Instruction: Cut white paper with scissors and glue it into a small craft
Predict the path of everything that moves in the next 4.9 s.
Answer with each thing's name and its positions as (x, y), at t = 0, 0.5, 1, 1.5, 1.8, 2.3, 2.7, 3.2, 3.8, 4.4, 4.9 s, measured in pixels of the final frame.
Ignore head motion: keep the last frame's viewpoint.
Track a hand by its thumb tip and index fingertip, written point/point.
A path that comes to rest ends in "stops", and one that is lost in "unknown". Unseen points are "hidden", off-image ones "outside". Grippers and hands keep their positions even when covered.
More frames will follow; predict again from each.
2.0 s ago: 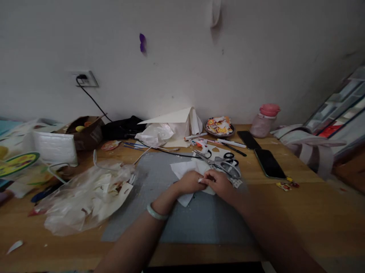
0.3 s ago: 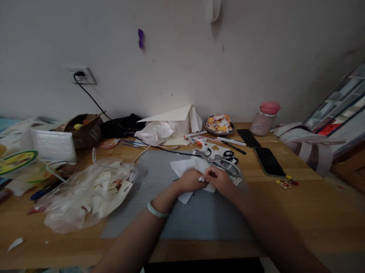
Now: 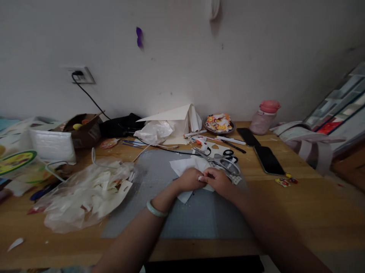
right hand: (200, 178)/(206, 181) (200, 178)/(205, 179) (204, 170)/(208, 175) (204, 172)/(206, 179) (199, 178)/(203, 179) (204, 172)/(208, 176) (202, 176)/(207, 181) (201, 180)/(204, 182) (201, 176)/(205, 179) (204, 171)/(207, 175) (204, 169)/(208, 178)

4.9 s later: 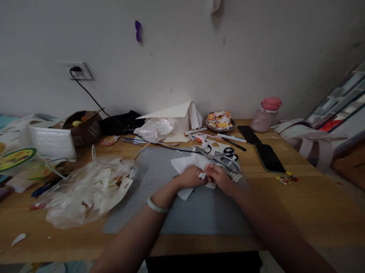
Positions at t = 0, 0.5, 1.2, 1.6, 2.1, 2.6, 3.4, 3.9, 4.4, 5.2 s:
right hand: (205, 167)/(209, 175) (201, 174)/(207, 178) (203, 172)/(203, 176) (202, 171)/(206, 178) (210, 162)/(212, 172) (207, 165)/(208, 172) (205, 170)/(205, 171) (202, 173)/(208, 179) (205, 166)/(208, 174) (203, 172)/(203, 176)

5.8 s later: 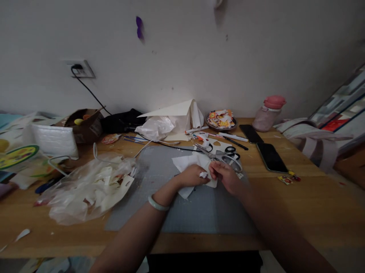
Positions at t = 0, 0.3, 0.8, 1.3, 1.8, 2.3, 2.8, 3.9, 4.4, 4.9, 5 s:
left hand: (207, 181)/(204, 184) (206, 181)/(202, 183) (205, 181)/(203, 183) (204, 182)/(208, 183) (205, 182)/(209, 182) (205, 181)/(203, 185) (206, 181)/(203, 184) (207, 170)/(204, 169) (209, 170)/(202, 172) stops
right hand: (211, 163)/(213, 172) (204, 168)/(207, 172) (201, 173)/(207, 178) (207, 165)/(208, 176) (210, 160)/(204, 173) (216, 156)/(214, 169) (216, 158)/(217, 167) (213, 160)/(213, 161) (212, 160)/(211, 161) (210, 162)/(208, 163) (208, 164)/(207, 163)

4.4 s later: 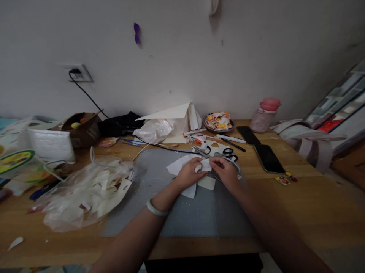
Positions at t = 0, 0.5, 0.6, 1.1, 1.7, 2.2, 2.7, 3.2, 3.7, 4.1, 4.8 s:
white tissue: (188, 166) (189, 166) (189, 167) (188, 166) (188, 166) (189, 174) (199, 170) (202, 171) (201, 176) stops
left hand: (207, 173)/(201, 174) (207, 171)/(200, 175) (207, 171)/(200, 175) (205, 171)/(200, 174) (199, 163)/(199, 171) (188, 154)/(197, 158) (200, 164)/(195, 152) (196, 161)/(193, 167) (204, 164)/(204, 168) (208, 170)/(206, 169) (211, 175)/(208, 172)
right hand: (210, 162)/(209, 163) (208, 164)/(206, 165) (206, 166)/(205, 165) (208, 165)/(204, 166) (210, 166)/(209, 162) (200, 177)/(202, 186) (211, 166)/(209, 168) (211, 164)/(211, 166) (205, 173)/(204, 176) (205, 172)/(204, 172) (206, 170)/(206, 171)

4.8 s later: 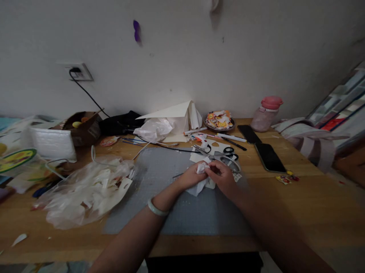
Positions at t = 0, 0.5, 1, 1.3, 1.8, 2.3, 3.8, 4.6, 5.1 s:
left hand: (211, 174)/(208, 171) (206, 178)/(208, 175) (207, 180)/(203, 183) (207, 185)/(205, 188) (207, 187)/(205, 187) stops
right hand: (207, 169)/(206, 170) (204, 172)/(202, 168) (201, 176)/(202, 176) (200, 178)/(203, 181) (206, 169)/(207, 177) (210, 161)/(210, 170) (208, 165)/(209, 175) (204, 171)/(208, 173) (208, 167)/(211, 173)

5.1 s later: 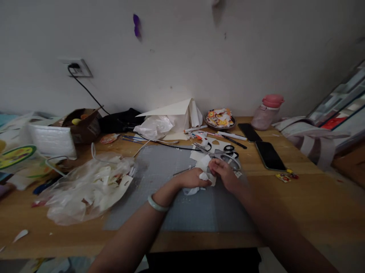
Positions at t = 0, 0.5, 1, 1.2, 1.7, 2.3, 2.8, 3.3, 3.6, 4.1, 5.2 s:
thin metal needle tool: hidden hidden (209, 175) (210, 181) (210, 182) (209, 182) (208, 182) (210, 182) (210, 181) (210, 180) (210, 177)
right hand: (209, 165)/(212, 170) (210, 162)/(214, 169) (213, 160)/(217, 169) (203, 171)/(207, 175) (203, 170)/(208, 177) (200, 175)/(208, 178) (199, 177)/(208, 179) (200, 174)/(207, 177) (209, 163)/(212, 171) (208, 164)/(211, 172) (207, 166)/(210, 175)

